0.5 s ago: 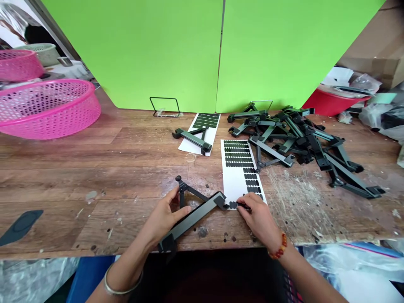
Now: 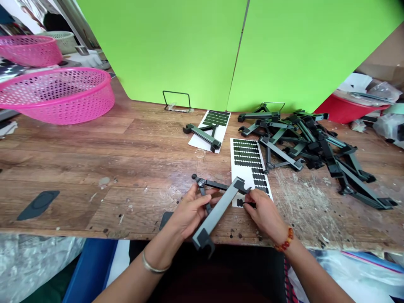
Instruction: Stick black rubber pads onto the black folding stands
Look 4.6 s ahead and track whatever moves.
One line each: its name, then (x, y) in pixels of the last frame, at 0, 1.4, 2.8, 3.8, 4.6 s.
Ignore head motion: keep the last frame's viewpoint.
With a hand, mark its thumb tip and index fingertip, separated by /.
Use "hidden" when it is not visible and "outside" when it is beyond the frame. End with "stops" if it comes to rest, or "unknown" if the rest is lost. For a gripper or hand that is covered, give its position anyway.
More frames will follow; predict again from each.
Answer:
black folding stand: (218, 210) (208, 224) (210, 225) (201, 206) (187, 185)
left hand: (213, 196)/(204, 184) (215, 200)/(210, 181) (216, 199)/(212, 182) (191, 176)/(195, 183) (190, 189)/(194, 182)
right hand: (247, 203)/(247, 205) (208, 186)/(211, 190) (215, 187)/(211, 188) (253, 209)/(251, 213) (251, 213)/(251, 215)

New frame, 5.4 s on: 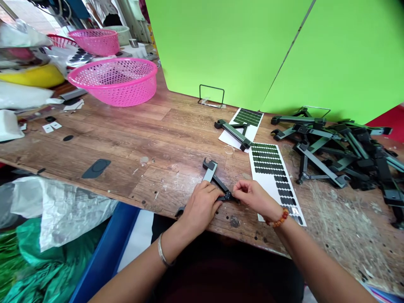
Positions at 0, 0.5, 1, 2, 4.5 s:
black folding stand: (319, 165) (319, 165) (319, 165) (319, 165) (316, 157)
left hand: (222, 203)/(226, 198) (221, 202)/(225, 198) (221, 202)/(224, 198) (221, 189)/(222, 186) unknown
right hand: (234, 194)/(236, 198) (231, 194)/(233, 196) (230, 194)/(232, 197) (231, 180)/(232, 167) (322, 174)/(314, 170)

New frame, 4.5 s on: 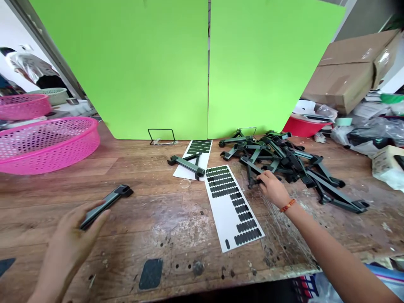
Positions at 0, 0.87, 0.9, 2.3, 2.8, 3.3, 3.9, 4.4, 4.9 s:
black folding stand: (254, 170) (176, 234) (175, 234) (173, 223) (173, 222) (173, 222) (173, 223) (174, 224) (176, 225)
small black rubber pad: (227, 244) (230, 243) (230, 244) (201, 225) (200, 225) (201, 225) (200, 227) (205, 226) hidden
right hand: (262, 183)/(257, 182) (233, 242)/(230, 246) (233, 242)/(230, 247) (201, 228)/(203, 229) (201, 228)/(202, 230) (201, 227)/(201, 226) (196, 226)/(201, 229) (206, 225)/(204, 228) (241, 227)/(240, 230)

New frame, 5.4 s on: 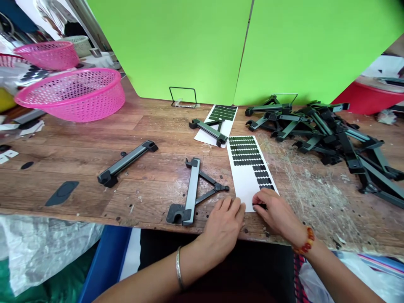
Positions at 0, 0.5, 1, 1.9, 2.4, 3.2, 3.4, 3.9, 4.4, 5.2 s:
black folding stand: (194, 190) (193, 185) (192, 199) (186, 209) (185, 210) (184, 211) (183, 212) (182, 209) (178, 209) (177, 198)
small black rubber pad: (255, 205) (252, 195) (198, 185) (170, 183) (171, 182) (173, 184) hidden hidden hidden hidden
left hand: (244, 222)/(247, 206) (219, 200)/(222, 190) (180, 187)/(181, 176) (176, 194)/(179, 181) (176, 194)/(179, 182) (176, 194)/(179, 182) (175, 195)/(179, 182) (176, 181)/(181, 182) (173, 179)/(176, 177) (162, 213)/(165, 195)
right hand: (257, 205)/(256, 209) (255, 194)/(258, 196) (200, 181)/(205, 185) (170, 183)/(176, 183) (172, 182)/(177, 183) (175, 182)/(177, 185) (180, 182)/(175, 185) (188, 190)/(177, 181) (189, 186)/(177, 183) (127, 156)/(136, 141)

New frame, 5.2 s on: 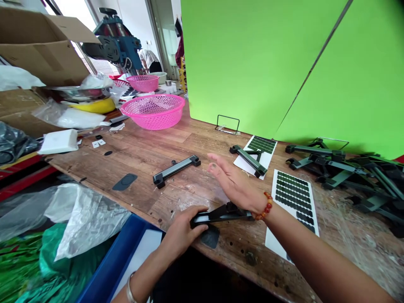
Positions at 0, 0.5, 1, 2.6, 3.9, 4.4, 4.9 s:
black folding stand: (221, 215) (209, 221) (216, 216) (189, 179) stops
black folding stand: hidden hidden hidden outside (243, 216) (243, 216) (240, 204)
small black rubber pad: hidden hidden hidden hidden (295, 241) (301, 237) (266, 227)
right hand: (210, 168)/(208, 156) (200, 193)/(200, 175) (197, 191)/(198, 176) outside (299, 243)/(294, 242) (304, 238)/(305, 242) (268, 227)/(272, 231)

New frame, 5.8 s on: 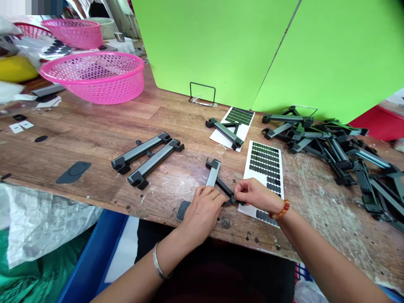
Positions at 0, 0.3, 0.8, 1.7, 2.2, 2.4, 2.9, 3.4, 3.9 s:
black folding stand: (214, 179) (214, 179) (213, 179) (208, 192) (208, 192) (208, 192) (207, 189) (223, 195) (218, 205)
small black rubber pad: hidden hidden hidden hidden hidden (269, 198) (275, 198) (237, 190) (190, 195)
left hand: (221, 205)/(228, 205) (224, 208)/(235, 202) (224, 208)/(234, 200) (262, 224)/(267, 207) (263, 223)/(265, 206) (258, 218)/(263, 205) (245, 215)/(248, 200) (198, 188)/(196, 184) (189, 202)/(191, 194)
right hand: (237, 198)/(238, 199) (237, 198)/(237, 200) (245, 200)/(236, 199) (273, 198)/(270, 200) (274, 201)/(273, 203) (272, 199)/(271, 200) (278, 198)/(279, 202) (241, 188)/(244, 193) (194, 192)/(196, 198)

